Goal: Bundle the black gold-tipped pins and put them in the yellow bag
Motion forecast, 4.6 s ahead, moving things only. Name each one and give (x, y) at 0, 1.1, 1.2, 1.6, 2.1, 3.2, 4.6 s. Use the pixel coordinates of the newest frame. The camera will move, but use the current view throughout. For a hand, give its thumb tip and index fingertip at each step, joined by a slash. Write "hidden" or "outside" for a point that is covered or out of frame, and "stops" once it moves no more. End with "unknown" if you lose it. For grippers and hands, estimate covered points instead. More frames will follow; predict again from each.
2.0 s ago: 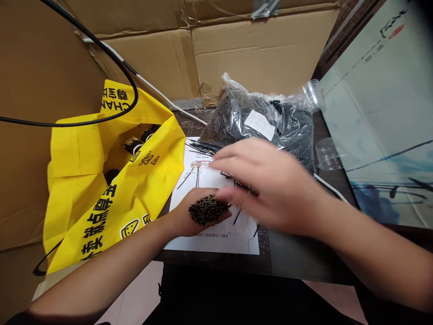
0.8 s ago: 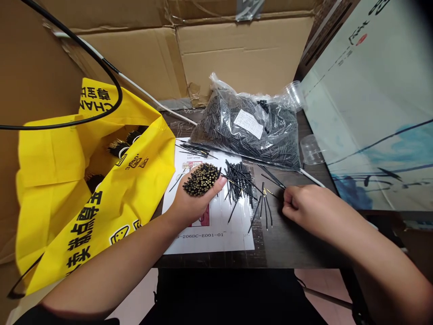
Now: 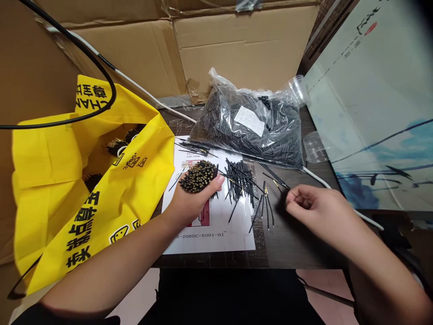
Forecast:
bundle of black gold-tipped pins: (198, 178) (191, 172) (191, 171) (191, 171) (191, 172) (194, 176) (199, 178)
small bunch of black gold-tipped pins: hidden hidden hidden (235, 177) (233, 176) (212, 166) hidden
left hand: (223, 176)/(218, 187) (216, 168)/(212, 180) (216, 168)/(212, 180) (215, 168)/(211, 180) (215, 168)/(210, 181) (212, 169)/(218, 172) (219, 171)/(220, 185)
right hand: (289, 204)/(291, 208) (255, 177)/(260, 182) (255, 176)/(260, 182) (244, 177)/(254, 179) (247, 180)/(251, 186) (220, 183)/(222, 191) (203, 222)/(198, 151)

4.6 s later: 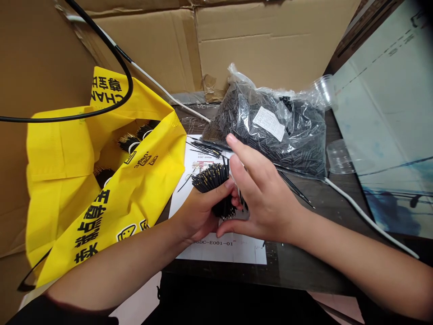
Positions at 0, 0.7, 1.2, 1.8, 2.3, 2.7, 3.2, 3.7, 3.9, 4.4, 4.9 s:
bundle of black gold-tipped pins: (214, 183) (217, 184) (216, 184) (206, 177) (207, 177) (208, 176) (209, 176) (209, 176) (210, 176) (218, 187) (220, 192)
black gold-tipped pin: hidden hidden hidden hidden (261, 197) (262, 197) (268, 197) (273, 198) (269, 202) (262, 202) (256, 204)
left hand: (237, 177)/(236, 192) (241, 183)/(236, 192) (239, 177)/(236, 194) (227, 170)/(225, 181) (229, 172)/(227, 181) (229, 173)/(226, 180) (229, 172)/(225, 179) (230, 172)/(224, 180) (232, 174)/(226, 181) (241, 190)/(239, 205) (245, 199)/(248, 210)
right hand: (216, 234)/(222, 158) (232, 233)/(225, 132) (242, 223)/(224, 155) (272, 189)/(273, 193) (271, 202)/(277, 204) (279, 206)/(280, 209) (282, 204)/(269, 182) (288, 196)/(282, 196) (276, 203)/(281, 207) (283, 209)/(280, 213) (267, 208)/(262, 207)

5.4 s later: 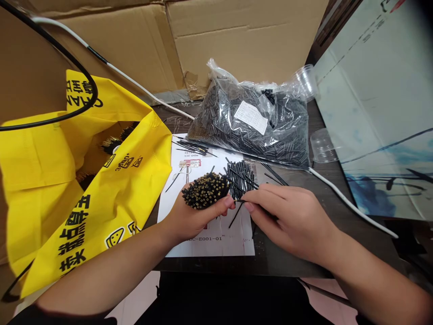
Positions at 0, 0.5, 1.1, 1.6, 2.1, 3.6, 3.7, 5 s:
bundle of black gold-tipped pins: (206, 191) (211, 199) (211, 193) (211, 193) (210, 190) (195, 177) (194, 177) (229, 180)
left hand: (232, 198)/(229, 207) (234, 205)/(230, 208) (236, 201)/(230, 203) (238, 207)/(230, 208) (233, 196)/(234, 209) (217, 175)/(209, 181) (217, 176)/(210, 179) (245, 173)/(246, 177)
right hand: (250, 204)/(243, 202) (248, 202)/(241, 206) (243, 204)/(237, 199) (247, 205)/(236, 199) (250, 192)/(250, 185) (252, 188)/(256, 193) (252, 189)/(256, 194) (255, 194)/(260, 204)

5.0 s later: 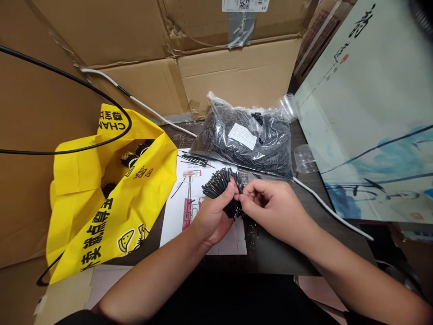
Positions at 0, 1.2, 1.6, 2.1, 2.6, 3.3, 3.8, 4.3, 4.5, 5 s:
bundle of black gold-tipped pins: (222, 188) (206, 185) (194, 180) (203, 185) (208, 188) (196, 182) (208, 188) (209, 187) (209, 187) (201, 185)
left hand: (233, 182)/(236, 185) (216, 174)/(218, 174) (202, 165)/(200, 170) (212, 170)/(211, 176) (225, 181)/(220, 182) (206, 170)/(204, 173) (209, 173)/(227, 183) (226, 185)/(224, 185) (228, 187)/(224, 191) (216, 180)/(211, 178)
right hand: (243, 198)/(247, 207) (247, 165)/(249, 168) (244, 203)/(248, 207) (252, 203)/(256, 212) (232, 199)/(238, 205) (240, 187)/(240, 193) (215, 183)/(216, 187) (222, 175)/(221, 180) (220, 179)/(213, 179) (241, 166)/(240, 172)

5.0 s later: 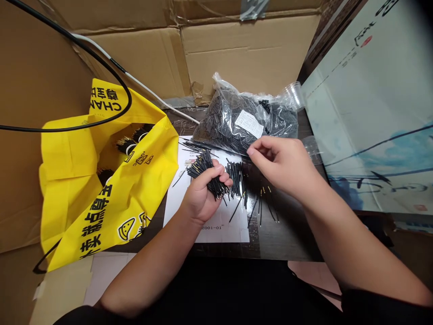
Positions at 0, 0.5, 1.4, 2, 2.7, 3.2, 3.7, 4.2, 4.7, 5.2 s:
bundle of black gold-tipped pins: (207, 172) (200, 171) (220, 177) (202, 171) (210, 173) (208, 172) (205, 171) (209, 173) (220, 182) (220, 184)
left hand: (223, 168)/(217, 166) (213, 161)/(207, 162) (236, 169)/(242, 176) (213, 160)/(210, 163) (218, 158)/(224, 167) (225, 162)/(223, 172) (221, 163)/(215, 166) (231, 171)/(234, 174) (244, 182)/(239, 178) (244, 183)/(237, 189)
right hand: (249, 154)/(248, 160) (244, 184)/(245, 188) (231, 187)/(240, 197) (239, 182)/(243, 187) (227, 183)/(230, 190) (223, 185)/(228, 185) (224, 191)/(224, 185) (205, 215)/(202, 185) (233, 187)/(222, 173) (227, 208)/(220, 165)

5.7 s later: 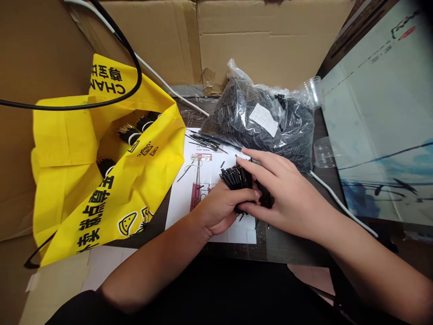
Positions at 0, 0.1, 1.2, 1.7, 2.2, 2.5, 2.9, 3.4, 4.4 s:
bundle of black gold-tipped pins: (237, 182) (237, 182) (239, 185) (241, 180) (240, 179) (241, 182) (241, 184) (239, 184) (230, 174)
left hand: (266, 193)/(259, 189) (268, 193)/(259, 188) (269, 192)/(258, 190) (261, 184)/(258, 183) (264, 186)/(257, 187) (269, 188)/(260, 192) (270, 192)/(259, 197) (267, 188)/(257, 193) (252, 176)/(245, 178)
right hand: (245, 199)/(238, 162) (246, 198)/(240, 161) (249, 181)/(246, 178) (256, 226)/(247, 180) (248, 209)/(250, 177) (260, 225)/(255, 170) (251, 178)/(243, 170) (249, 173)/(243, 175) (271, 158)/(258, 146)

